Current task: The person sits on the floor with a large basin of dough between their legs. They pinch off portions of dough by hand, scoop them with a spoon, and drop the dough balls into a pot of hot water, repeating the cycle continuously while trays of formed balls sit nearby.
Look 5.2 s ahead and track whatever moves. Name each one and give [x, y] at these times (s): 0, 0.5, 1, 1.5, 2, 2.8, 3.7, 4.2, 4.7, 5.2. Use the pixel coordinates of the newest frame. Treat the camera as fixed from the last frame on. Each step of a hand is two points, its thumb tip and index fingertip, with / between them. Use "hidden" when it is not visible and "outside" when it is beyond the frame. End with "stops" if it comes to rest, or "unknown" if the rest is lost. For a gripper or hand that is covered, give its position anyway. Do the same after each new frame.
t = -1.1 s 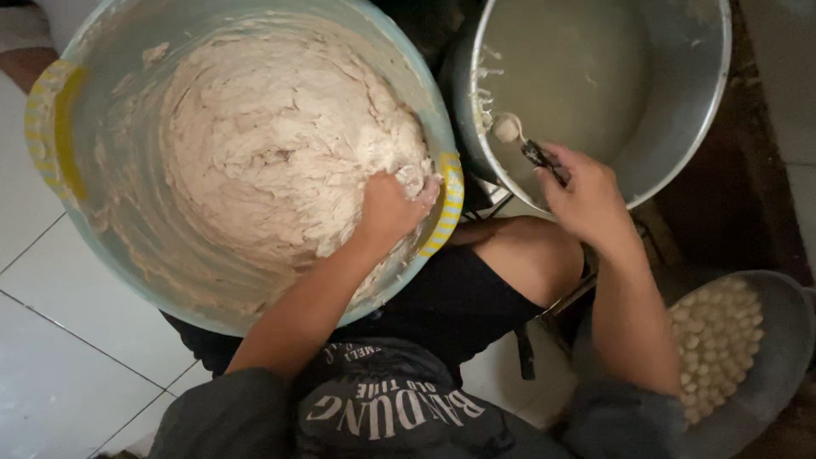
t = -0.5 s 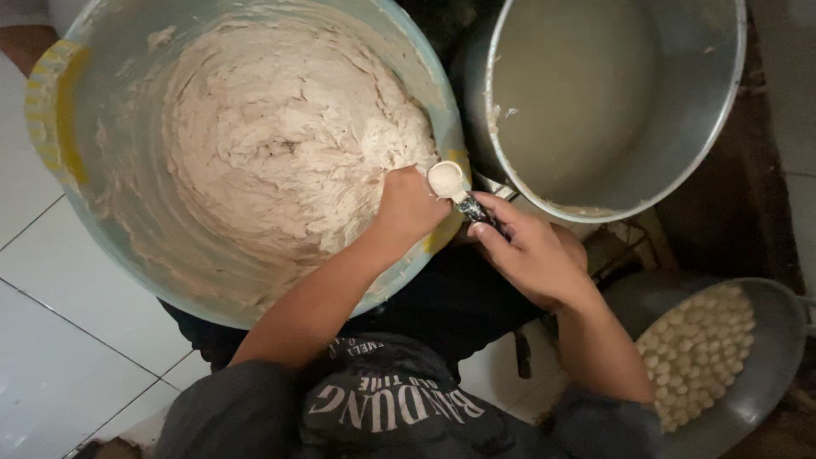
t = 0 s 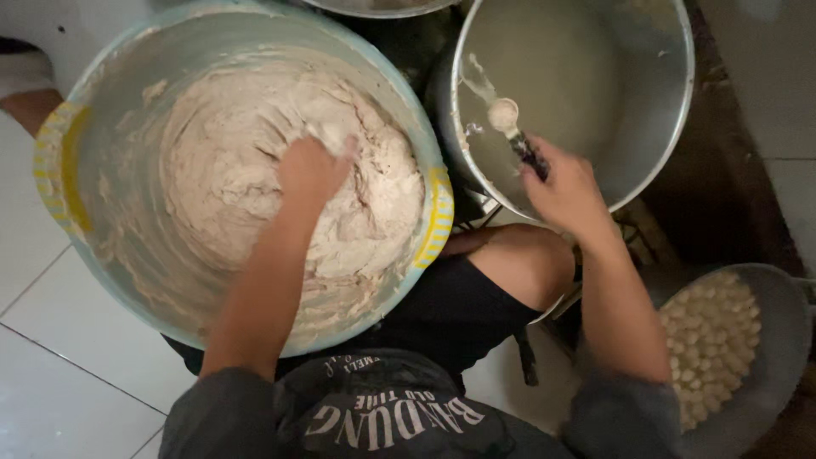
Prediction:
small scoop spoon with black handle: [515, 136] [519, 153] [455, 204] [518, 159] [461, 206] [445, 216] [531, 138] [452, 208] [517, 155] [456, 207]
left hand: [357, 136]/[317, 154] [432, 183]/[418, 192] [427, 204]/[412, 193] [432, 187]/[423, 189] [428, 206]/[407, 200] [434, 209]/[427, 201] [441, 176]/[424, 191] [437, 202]/[424, 185] [435, 181]/[422, 191] [432, 201]/[421, 200]
right hand: [522, 171]/[524, 136] [529, 183]/[525, 168] [482, 227]/[467, 202] [530, 189]/[528, 160] [487, 229]/[470, 199] [465, 242]/[456, 204] [536, 173]/[538, 152] [477, 229]/[460, 204] [524, 187]/[525, 154] [482, 231]/[466, 202]

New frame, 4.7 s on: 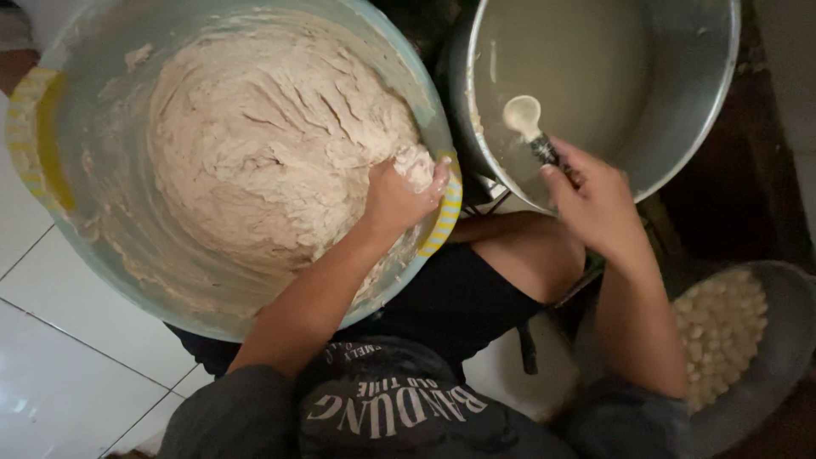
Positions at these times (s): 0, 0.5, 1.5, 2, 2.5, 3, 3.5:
small scoop spoon with black handle: [535, 139] [467, 192] [453, 209] [527, 119] [537, 133] [467, 189] [527, 150]
pale dough ball: hidden hidden [432, 187] [511, 96] hidden hidden hidden
left hand: [445, 164]/[431, 173] [441, 184]/[429, 182] [436, 200]/[421, 194] [408, 218]/[354, 224] [441, 157]/[433, 158] [441, 176]/[423, 172] [439, 164]/[433, 162]
right hand: [541, 174]/[545, 138] [493, 219]/[478, 187] [473, 233]/[456, 208] [537, 149]/[540, 113] [550, 164]/[545, 145] [495, 210]/[479, 186] [538, 181]/[533, 151]

